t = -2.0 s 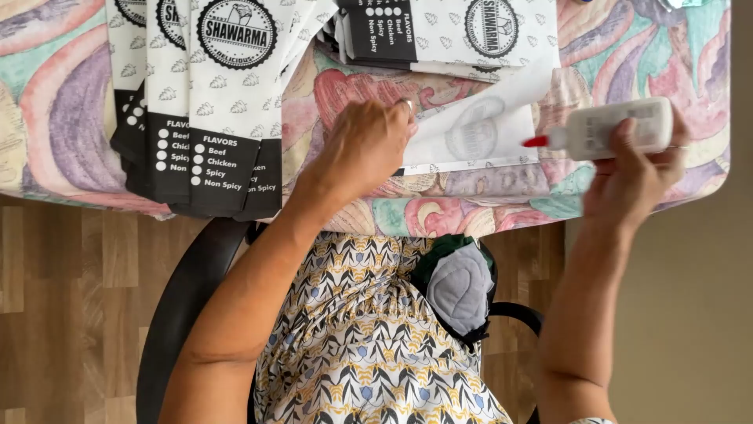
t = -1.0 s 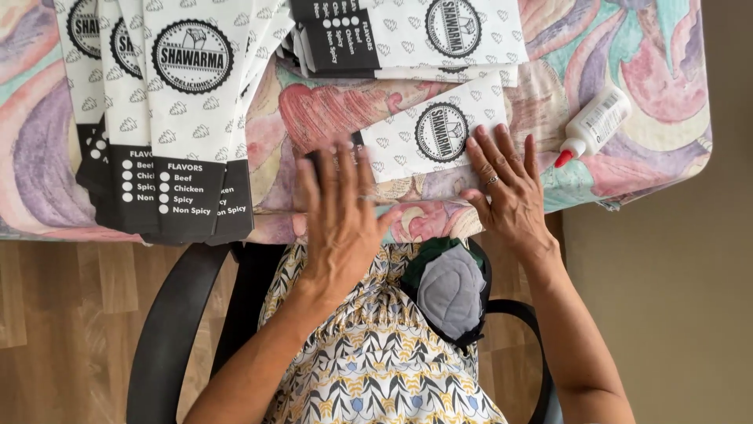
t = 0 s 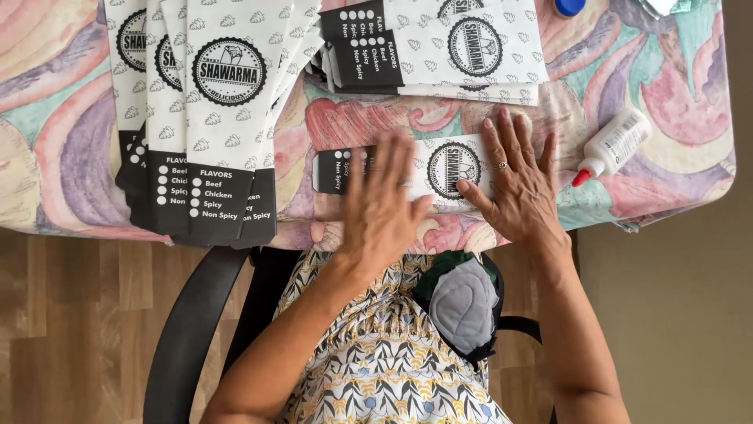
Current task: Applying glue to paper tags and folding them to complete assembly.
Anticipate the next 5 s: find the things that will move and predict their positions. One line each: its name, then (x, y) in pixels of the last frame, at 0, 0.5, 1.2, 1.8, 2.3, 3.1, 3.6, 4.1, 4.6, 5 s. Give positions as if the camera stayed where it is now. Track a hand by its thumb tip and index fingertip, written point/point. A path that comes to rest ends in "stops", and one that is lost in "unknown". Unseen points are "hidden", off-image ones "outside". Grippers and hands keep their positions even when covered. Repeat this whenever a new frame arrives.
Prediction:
white glue bottle with red tip: (614, 145) (614, 145) (614, 145) (639, 151) (552, 179) (598, 181) (503, 179) (398, 174) (599, 143) (603, 146)
black and white shawarma paper sleeve: (424, 170) (419, 170) (201, 114) stops
black and white shawarma paper sleeve: (438, 51) (438, 51) (427, 157) (429, 153) (428, 151) (434, 149) (427, 145) (431, 134) (429, 152) (427, 153)
left hand: (434, 196)/(412, 141) (415, 219)/(419, 191) (174, 123)/(148, 86) (388, 183)/(382, 195) (396, 163)/(386, 167) (395, 147)/(384, 158) (391, 136)/(379, 149) (394, 133)/(388, 137) (407, 179)/(411, 168) (412, 181)/(401, 176)
right hand: (455, 186)/(486, 119) (507, 123)/(516, 97) (460, 193)/(458, 163) (626, 156)/(659, 177) (532, 191)/(576, 170) (588, 187)/(619, 181) (493, 189)/(529, 165) (395, 186)/(412, 166) (611, 135)/(653, 125) (447, 208)/(453, 159)

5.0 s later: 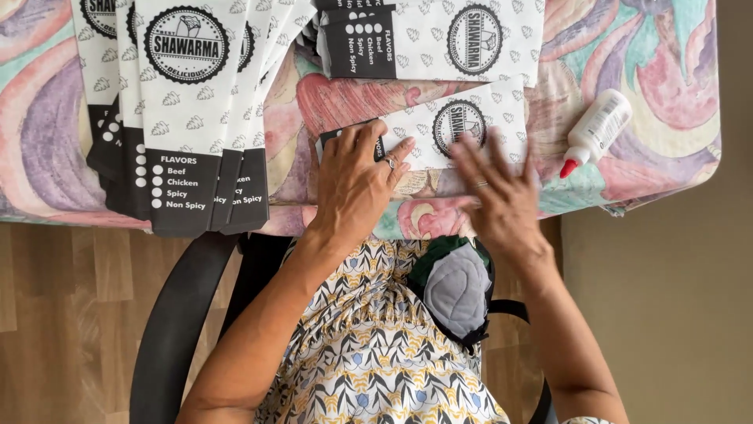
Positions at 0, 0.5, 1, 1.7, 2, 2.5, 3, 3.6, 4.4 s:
white glue bottle with red tip: (597, 131) (597, 131) (597, 131) (597, 131) (597, 131) (596, 128) (580, 154) (577, 162) (407, 157)
black and white shawarma paper sleeve: (424, 135) (414, 153) (415, 150) (441, 171) (211, 84) (182, 102) stops
black and white shawarma paper sleeve: (435, 42) (435, 42) (435, 42) (435, 42) (436, 72) (428, 133) (428, 130) (430, 129) (436, 118)
left hand: (408, 164)/(396, 160) (376, 186)/(386, 166) (412, 178)/(398, 125) (398, 193)/(403, 164) (168, 85)/(121, 51) (393, 171)/(395, 154) (400, 129)/(383, 145) (394, 122)/(386, 135) (390, 108)/(386, 120)
right hand: (444, 193)/(450, 142) (402, 189)/(402, 143) (462, 159)/(498, 98) (469, 87)/(473, 53) (478, 105)/(477, 97) (587, 120)/(643, 111) (582, 167)/(609, 155) (567, 167)/(605, 156) (398, 169)/(422, 143)

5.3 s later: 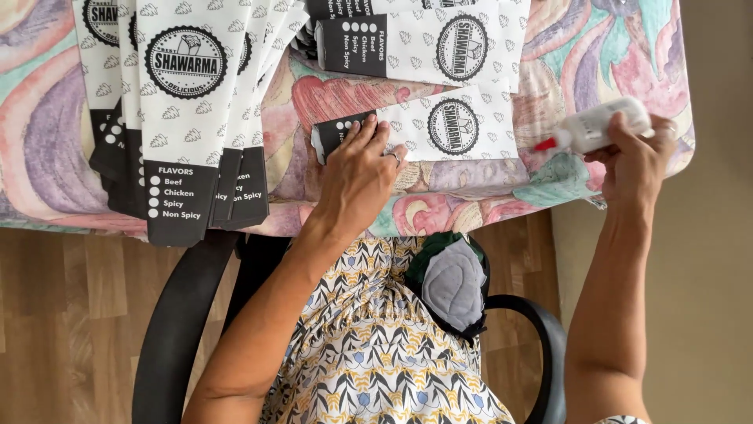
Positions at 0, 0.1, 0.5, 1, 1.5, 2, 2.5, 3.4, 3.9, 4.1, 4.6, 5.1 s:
white glue bottle with red tip: (600, 127) (585, 125) (586, 123) (586, 123) (586, 123) (586, 123) (586, 123) (627, 128) (579, 153) (592, 155) (449, 146) (451, 142)
black and white shawarma paper sleeve: (418, 130) (419, 130) (421, 132) (416, 132) (419, 131) (410, 155) (200, 63) (177, 82) stops
black and white shawarma paper sleeve: (424, 47) (424, 47) (424, 47) (424, 47) (424, 47) (424, 47) (425, 54) (429, 125) (431, 126) (434, 123) (427, 109) (415, 117)
left hand: (403, 163)/(394, 163) (405, 160)/(390, 170) (397, 167)/(402, 154) (399, 192)/(397, 145) (406, 163)/(385, 110) (397, 178)/(394, 183) (150, 83)/(114, 55) (395, 137)/(386, 142) (393, 115)/(376, 132) (393, 114)/(376, 127) (392, 104)/(376, 115) (396, 124)/(385, 125)
right hand: (616, 117)/(637, 117) (601, 109)/(618, 98) (448, 208)/(454, 141) (431, 148)/(427, 101) (441, 147)/(439, 95) (535, 87)/(533, 55) (444, 87)/(442, 81) (618, 129)/(641, 169) (567, 159)/(605, 148) (578, 157)/(618, 167) (435, 159)/(459, 138) (450, 149)/(449, 121)

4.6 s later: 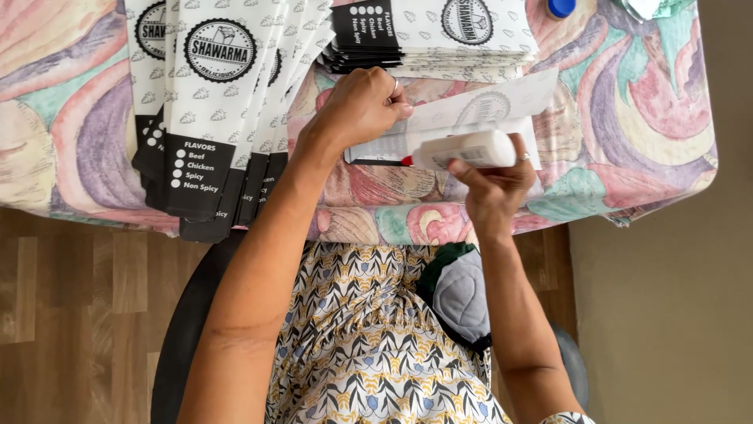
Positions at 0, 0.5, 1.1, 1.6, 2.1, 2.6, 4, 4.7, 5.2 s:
white glue bottle with red tip: (465, 152) (466, 146) (583, 184) (594, 137) (612, 145) (611, 140) (554, 180) (573, 184) (420, 156)
black and white shawarma paper sleeve: (445, 118) (433, 125) (439, 133) (435, 152) (249, 97) (245, 102) stops
black and white shawarma paper sleeve: (431, 22) (431, 22) (431, 22) (431, 22) (445, 49) (455, 142) (456, 139) (459, 138) (456, 130)
left hand: (411, 112)/(395, 123) (414, 131)/(403, 133) (412, 195)/(405, 164) (398, 173)/(401, 168) (203, 126)/(182, 101) (415, 175)/(432, 157) (428, 127)/(409, 135) (432, 123)/(408, 131) (430, 127)/(418, 121)
right hand: (451, 165)/(475, 145) (466, 155)/(465, 128) (593, 176)/(594, 157) (596, 89)/(603, 66) (469, 69)/(462, 61) (607, 157)/(657, 130) (547, 187)/(573, 180) (568, 188)/(596, 183) (416, 168)/(440, 146)

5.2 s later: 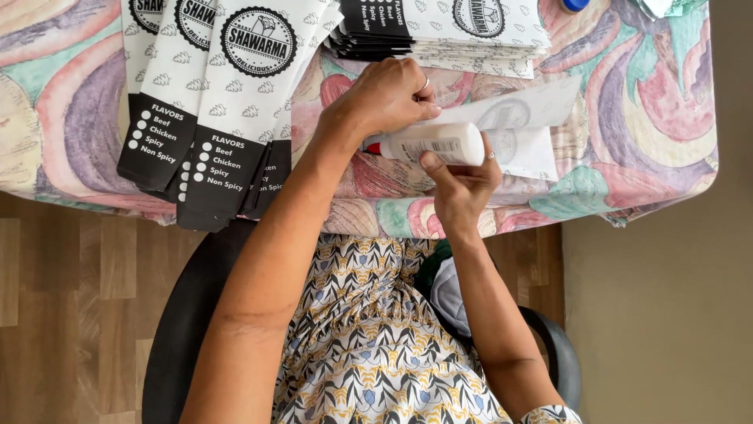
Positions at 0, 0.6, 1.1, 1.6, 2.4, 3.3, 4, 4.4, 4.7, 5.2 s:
white glue bottle with red tip: (429, 145) (613, 136) stops
black and white shawarma paper sleeve: (465, 120) (459, 135) (462, 134) (457, 137) (482, 187) (435, 143) (434, 145) (434, 151) (434, 167) (406, 132)
black and white shawarma paper sleeve: (441, 16) (441, 16) (441, 16) (441, 16) (441, 16) (441, 16) (441, 16) (441, 16) (441, 16) (512, 66)
left hand: (438, 116)/(426, 109) (425, 170)/(427, 158) (423, 178)/(422, 163) (437, 198)/(438, 166) (449, 172)/(460, 164) (418, 200)/(437, 169) (406, 181)/(374, 127) (420, 195)/(418, 173) (409, 183)/(411, 167) (358, 144)/(362, 121)
right hand: (423, 158)/(449, 136) (625, 134)/(668, 118) (511, 192)/(538, 139) (488, 197)/(513, 152) (566, 186)/(576, 186) (505, 194)/(527, 159) (471, 149)/(507, 94) (519, 93)/(533, 74) (499, 37)/(497, 8) (513, 109)/(512, 91)

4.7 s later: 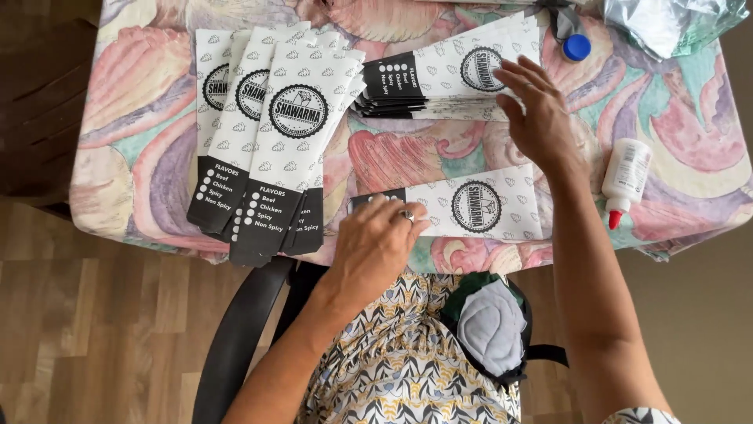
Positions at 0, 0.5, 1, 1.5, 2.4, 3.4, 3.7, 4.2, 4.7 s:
white glue bottle with red tip: (626, 177) (626, 177) (625, 176) (675, 197) (583, 214) (476, 199) (495, 191) (557, 231) (541, 233)
black and white shawarma paper sleeve: (445, 207) (414, 178) (269, 127) stops
black and white shawarma paper sleeve: (449, 72) (513, 115) (468, 187) (468, 188) (475, 181) (477, 172) (473, 171) (468, 184) (458, 195)
left hand: (421, 222)/(422, 208) (371, 192)/(375, 172) (288, 135)/(292, 110) (450, 206)/(438, 207) (452, 164)/(439, 177) (449, 161)/(440, 169) (453, 165)/(437, 175) (444, 202)/(438, 197) (436, 209)/(442, 194)
right hand: (498, 92)/(493, 69) (516, 153)/(514, 137) (617, 192)/(633, 178) (656, 211)/(679, 221) (566, 221)/(606, 212) (457, 213)/(482, 197) (493, 199)/(508, 187) (561, 231)/(561, 203) (544, 232)/(538, 219)

